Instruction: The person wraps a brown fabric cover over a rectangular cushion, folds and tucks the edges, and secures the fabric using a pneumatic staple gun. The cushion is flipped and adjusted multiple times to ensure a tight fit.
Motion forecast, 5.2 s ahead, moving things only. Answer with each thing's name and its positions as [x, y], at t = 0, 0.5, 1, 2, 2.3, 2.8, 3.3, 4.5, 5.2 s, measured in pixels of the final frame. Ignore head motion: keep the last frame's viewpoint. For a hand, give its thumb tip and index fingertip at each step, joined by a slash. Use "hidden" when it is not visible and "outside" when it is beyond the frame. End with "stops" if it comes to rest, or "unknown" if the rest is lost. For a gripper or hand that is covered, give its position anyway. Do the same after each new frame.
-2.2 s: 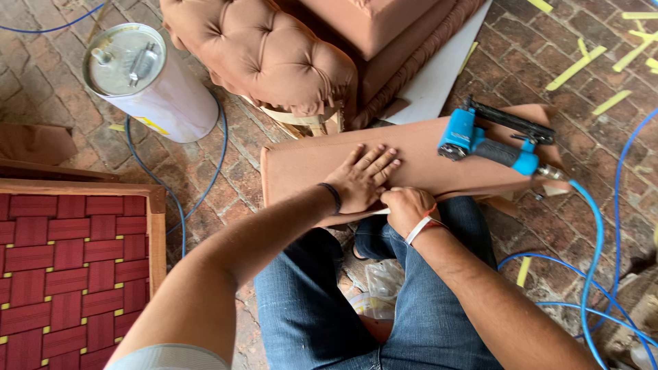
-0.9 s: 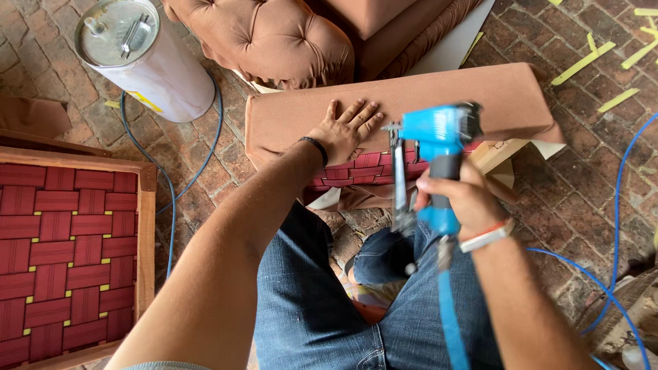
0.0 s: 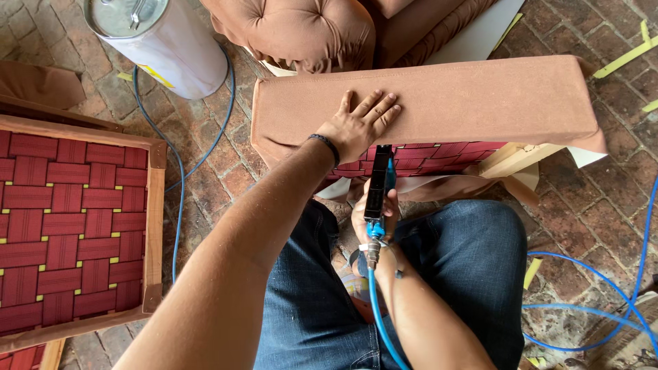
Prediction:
blue pneumatic staple gun: [380, 193] [470, 122] [443, 86] [442, 82] [445, 80] [438, 79] [429, 62] [337, 181] [329, 179]
brown fabric-covered rectangular cushion: [422, 115] [418, 123] [424, 129] [423, 123] [428, 117] [433, 120] [417, 104] [412, 101] [419, 97]
left hand: [374, 137]/[400, 105] [372, 145]/[403, 112] [376, 151]/[400, 117] [298, 167]/[301, 109] [308, 128]/[308, 92] [310, 99]/[288, 89] [283, 148]/[262, 152] [307, 145]/[312, 151] [301, 142]/[303, 140]
right hand: [395, 190]/[384, 188] [463, 153]/[459, 118] [443, 112]/[434, 82] [437, 107]/[436, 80] [430, 115]/[451, 77] [429, 119]/[443, 80] [429, 102]/[439, 70] [356, 205]/[339, 169] [344, 201]/[327, 166]

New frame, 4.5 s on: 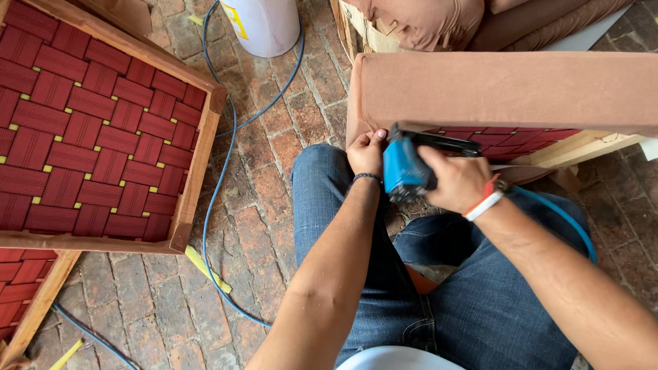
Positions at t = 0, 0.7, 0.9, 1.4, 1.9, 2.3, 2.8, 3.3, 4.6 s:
blue pneumatic staple gun: [418, 160] [405, 158] [428, 161] [410, 185] [384, 170] [382, 168] [380, 167] [383, 168] [577, 169]
left hand: [382, 124]/[383, 131] [378, 119]/[378, 118] [378, 127]/[366, 130] [375, 123]/[383, 93] [376, 124]/[383, 93] [375, 125]/[382, 93] [364, 129]/[378, 96] [358, 126]/[377, 97] [362, 117]/[384, 99]
right hand: [428, 188]/[421, 149] [411, 184]/[406, 146] [429, 182]/[435, 148] [430, 173]/[401, 159] [405, 161]/[399, 179] [399, 159]/[373, 152] [399, 157]/[381, 152] [398, 154]/[375, 149] [554, 184]/[556, 179]

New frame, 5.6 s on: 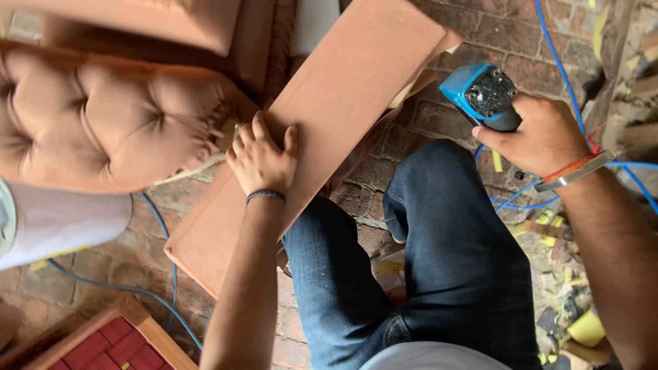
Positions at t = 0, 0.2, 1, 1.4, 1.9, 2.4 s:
blue pneumatic staple gun: [488, 105] [510, 127] [504, 273] [435, 309] [467, 272] [449, 72]
brown fabric-covered rectangular cushion: [314, 139] [304, 137] [267, 122] [234, 114] [262, 125] [277, 103]
left hand: [291, 126]/[252, 109] [283, 132]/[247, 117] [222, 120]/[208, 104] [188, 113]/[188, 113] [227, 116]/[216, 99] [220, 181]/[185, 158]
right hand: [473, 130]/[496, 118] [493, 147]/[513, 143] [493, 277]/[505, 270] [424, 322]/[429, 315] [456, 284]/[468, 275] [459, 103]/[454, 65]

